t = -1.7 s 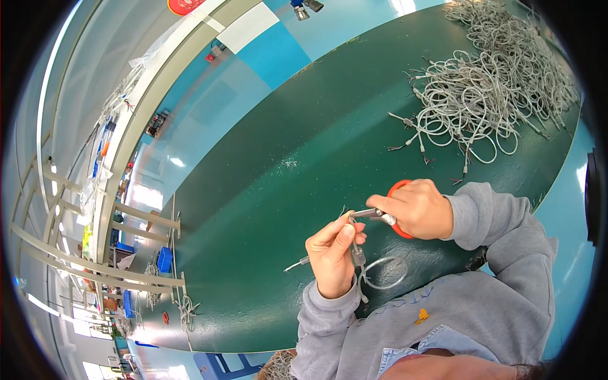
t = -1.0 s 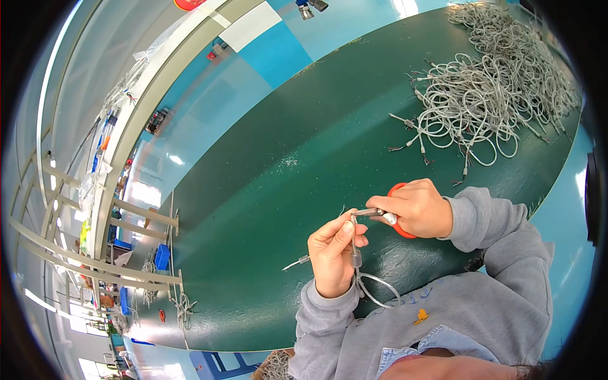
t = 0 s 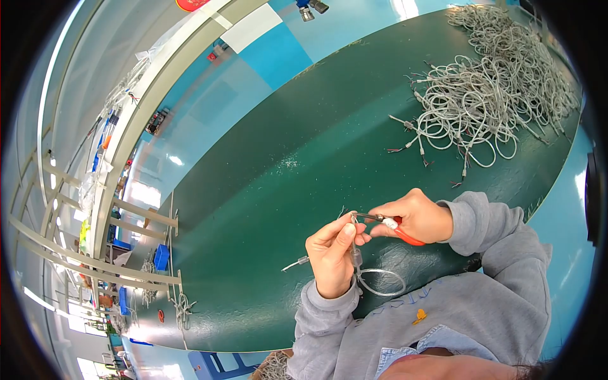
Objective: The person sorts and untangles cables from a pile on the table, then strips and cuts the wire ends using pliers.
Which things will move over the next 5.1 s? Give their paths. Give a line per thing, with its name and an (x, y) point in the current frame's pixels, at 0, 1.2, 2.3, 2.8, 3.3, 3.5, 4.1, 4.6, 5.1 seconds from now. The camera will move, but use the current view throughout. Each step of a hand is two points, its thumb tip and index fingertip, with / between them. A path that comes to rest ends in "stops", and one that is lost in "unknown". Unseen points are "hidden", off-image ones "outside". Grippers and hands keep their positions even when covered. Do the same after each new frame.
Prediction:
red-handled scissors: (391, 224) (395, 207) (395, 215) (396, 186) (391, 194) (391, 194) (393, 191) (392, 194) (393, 196)
right hand: (376, 232)/(372, 215) (378, 223)/(372, 217) (392, 211)/(377, 206) (400, 196)/(380, 185) (394, 204)/(376, 192) (393, 205)/(377, 192) (397, 205)/(378, 191) stops

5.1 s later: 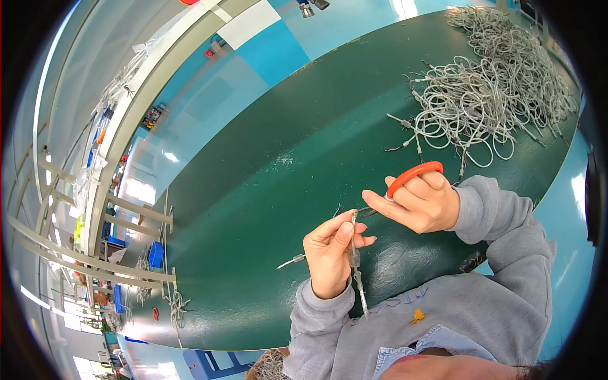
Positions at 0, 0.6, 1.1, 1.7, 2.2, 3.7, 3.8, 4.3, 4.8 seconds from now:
red-handled scissors: (392, 194) (394, 217) (394, 220) (395, 222) (393, 223) (393, 233) (392, 232) (387, 222) (388, 230)
grey looped cable with connectors: (356, 270) (363, 260) (358, 256) (356, 250) (355, 253) (355, 263) (355, 265) (357, 259) (358, 260)
right hand: (398, 205)/(378, 192) (385, 223)/(380, 207) (381, 227)/(381, 214) (385, 227)/(382, 208) (382, 232)/(381, 211) (378, 254)/(371, 244) (376, 248)/(369, 231) (388, 217)/(376, 201) (373, 246)/(366, 231)

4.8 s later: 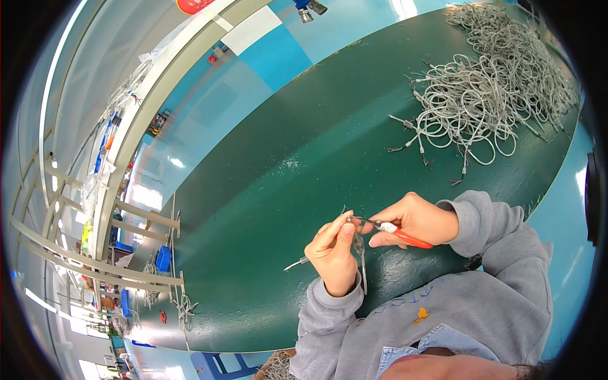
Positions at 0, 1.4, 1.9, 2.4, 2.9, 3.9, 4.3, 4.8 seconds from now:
red-handled scissors: (390, 228) (387, 222) (404, 189) (400, 219) (394, 204) (399, 220) stops
left hand: (350, 224)/(347, 212) (351, 225)/(346, 212) (351, 228)/(355, 217) (351, 224)/(356, 212) (352, 223)/(358, 210) (360, 231)/(356, 219) (357, 228)/(354, 218) (354, 225)/(353, 214)
right hand: (376, 244)/(369, 229) (381, 221)/(374, 207) (385, 202)/(376, 192) (388, 236)/(389, 247) (391, 199)/(379, 186) (399, 215)/(386, 205) (394, 221)/(386, 212) (388, 222)/(384, 214)

